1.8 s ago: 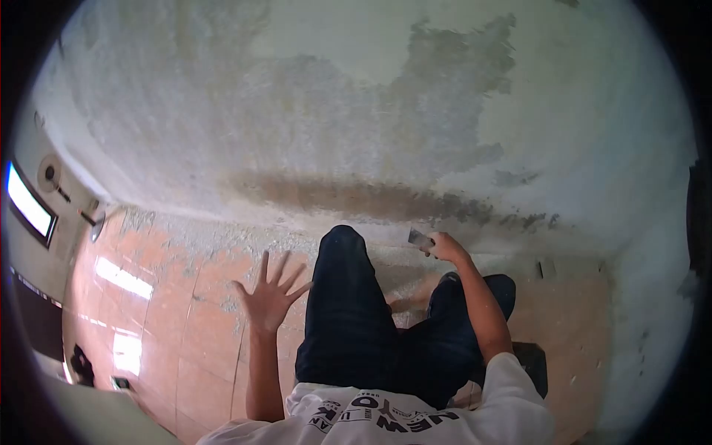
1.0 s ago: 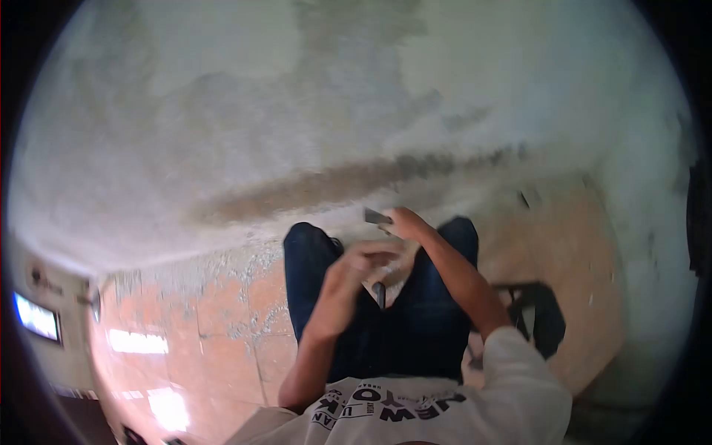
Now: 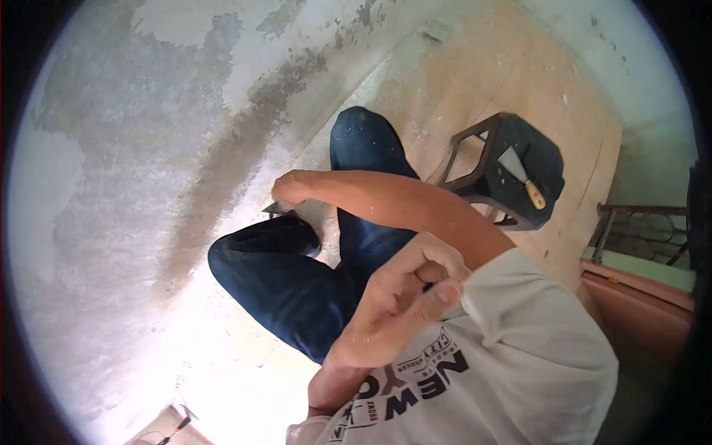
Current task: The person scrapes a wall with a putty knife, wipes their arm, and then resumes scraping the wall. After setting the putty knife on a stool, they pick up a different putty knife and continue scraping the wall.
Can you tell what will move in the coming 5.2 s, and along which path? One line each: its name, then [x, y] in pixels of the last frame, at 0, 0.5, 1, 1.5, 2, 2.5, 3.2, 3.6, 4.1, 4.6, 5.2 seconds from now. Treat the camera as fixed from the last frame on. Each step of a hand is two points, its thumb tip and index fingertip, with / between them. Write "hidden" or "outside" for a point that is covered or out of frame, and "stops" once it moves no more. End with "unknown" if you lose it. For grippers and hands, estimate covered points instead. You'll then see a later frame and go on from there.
putty knife with yellow handle: [275, 207] [282, 217] [281, 214] [280, 212] [281, 212] [273, 212] [273, 197] [259, 180] [241, 93] [229, 92] [231, 76]
left hand: [457, 290]/[458, 278] [323, 256]/[373, 238] [325, 212]/[375, 194] [315, 215]/[370, 201] [314, 206]/[371, 196] [298, 186]/[367, 174] [322, 211]/[337, 202] [187, 153]/[202, 147] [233, 119]/[243, 116] [231, 105]/[219, 99] [226, 94]/[221, 85]
right hand: [288, 206]/[289, 199] [304, 215]/[298, 212] [298, 211]/[293, 208] [297, 211]/[293, 209] [298, 211]/[292, 208] [285, 209]/[283, 206] [290, 200]/[289, 195] [264, 179]/[265, 171] [228, 75]/[223, 91] [235, 78]/[225, 93] [238, 62]/[231, 77]

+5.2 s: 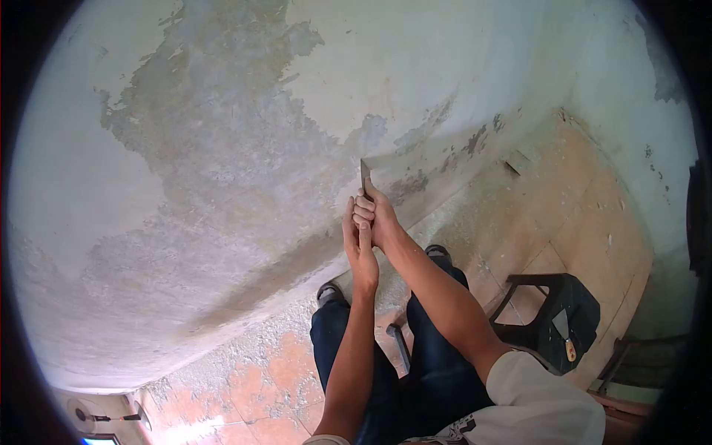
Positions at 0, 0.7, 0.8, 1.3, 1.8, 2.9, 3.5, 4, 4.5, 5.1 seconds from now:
putty knife with yellow handle: [364, 191] [362, 202] [361, 201] [368, 204] [367, 203] [377, 194] [394, 171] [384, 181] [389, 182] [398, 177]
left hand: [362, 219]/[352, 198] [344, 245]/[336, 225] [339, 246]/[333, 228] [352, 244]/[347, 231] [354, 236]/[358, 231] [343, 227]/[361, 238] [345, 230]/[359, 235] [357, 230]/[366, 233] stops
right hand: [370, 175]/[360, 190] [370, 173]/[359, 187] [370, 174]/[359, 188] [373, 177]/[366, 191] [373, 177]/[364, 197] [378, 184]/[375, 204] [399, 160]/[399, 179] [386, 176]/[388, 193] [388, 174]/[394, 188] [392, 174]/[403, 183]

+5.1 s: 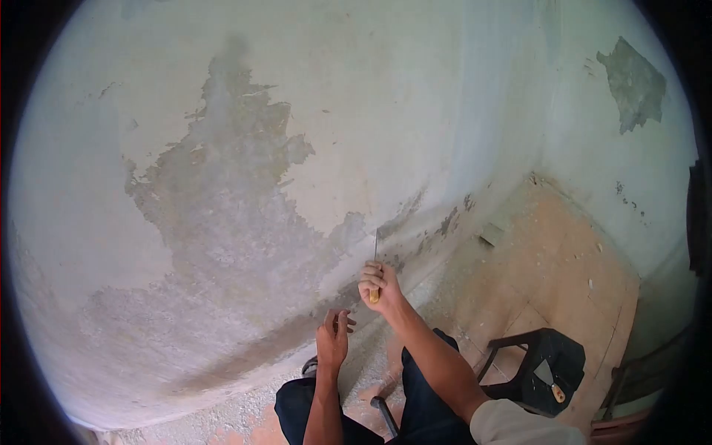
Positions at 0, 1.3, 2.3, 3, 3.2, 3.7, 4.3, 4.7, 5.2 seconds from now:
putty knife with yellow handle: [375, 265] [370, 272] [369, 274] [365, 279] [383, 271] [368, 270] [367, 271] [367, 274] [361, 282]
right hand: [370, 262]/[380, 270] [366, 268]/[376, 276] [367, 263]/[377, 271] [363, 270]/[370, 284] [382, 259]/[388, 273] [369, 260]/[367, 279] [367, 260]/[367, 279] [367, 260]/[369, 277] [361, 270]/[361, 287]

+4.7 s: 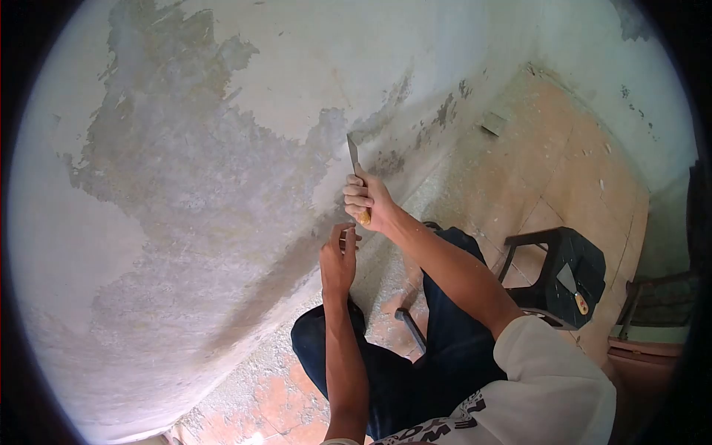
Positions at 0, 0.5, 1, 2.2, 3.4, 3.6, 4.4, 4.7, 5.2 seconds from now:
putty knife with yellow handle: [359, 177] [355, 188] [346, 201] [336, 201] [346, 212] [357, 225] [344, 253] [342, 256] [320, 272]
left hand: [352, 230]/[353, 227] [350, 229]/[350, 227] [319, 229]/[327, 224] [333, 217]/[332, 206] [335, 232]/[343, 217] [346, 246]/[354, 228] [333, 271]/[340, 254] [332, 274]/[340, 257] [311, 279]/[321, 271]
right hand: [356, 161]/[362, 180] [353, 173]/[356, 193] [343, 188]/[341, 207] [372, 165]/[339, 172] [528, 165]/[518, 138] [564, 259]/[570, 242] [593, 304]/[605, 265] [591, 304]/[608, 266] [589, 306]/[604, 270]

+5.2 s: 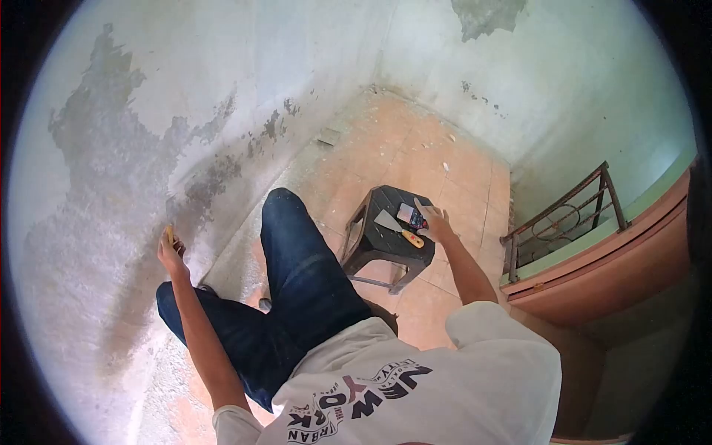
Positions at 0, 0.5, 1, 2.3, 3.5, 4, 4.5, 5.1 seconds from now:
putty knife with yellow handle: [170, 227] [161, 242] [154, 237] [174, 212] [175, 207] [177, 199] [176, 175] [186, 182]
black smartphone: [413, 217] [375, 221] hidden hidden hidden hidden hidden hidden
left hand: [164, 231]/[172, 228] [153, 245]/[160, 242] [148, 242]/[153, 236] [166, 217]/[173, 212] [169, 215]/[175, 208] [172, 202]/[178, 198] [168, 190]/[173, 183] [193, 187]/[195, 187]
right hand: [419, 235]/[416, 199] [363, 223]/[365, 216] [305, 217]/[314, 211] [361, 253]/[362, 248] [343, 279]/[341, 272] [364, 301]/[363, 307] [376, 277]/[373, 284] [257, 137]/[254, 131]

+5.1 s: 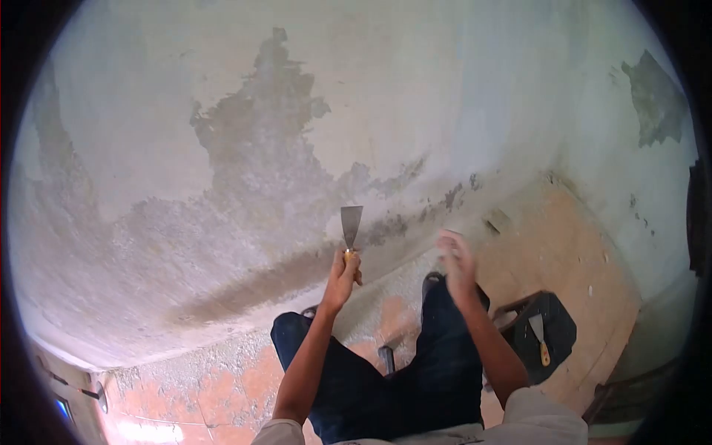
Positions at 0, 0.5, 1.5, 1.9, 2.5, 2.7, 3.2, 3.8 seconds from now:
putty knife with yellow handle: [349, 245] [342, 227] [346, 218] [350, 213] [358, 221] stops
left hand: [355, 255]/[357, 252] [338, 237]/[347, 242] [351, 227]/[355, 237] [354, 221]/[358, 230] [361, 227]/[364, 233] [359, 227]/[361, 233] [358, 226]/[362, 234] [359, 229]/[357, 228]
right hand: [447, 242]/[445, 230] [348, 213]/[338, 218] [349, 207]/[342, 219] [351, 203]/[344, 215] [359, 211]/[353, 221] stops

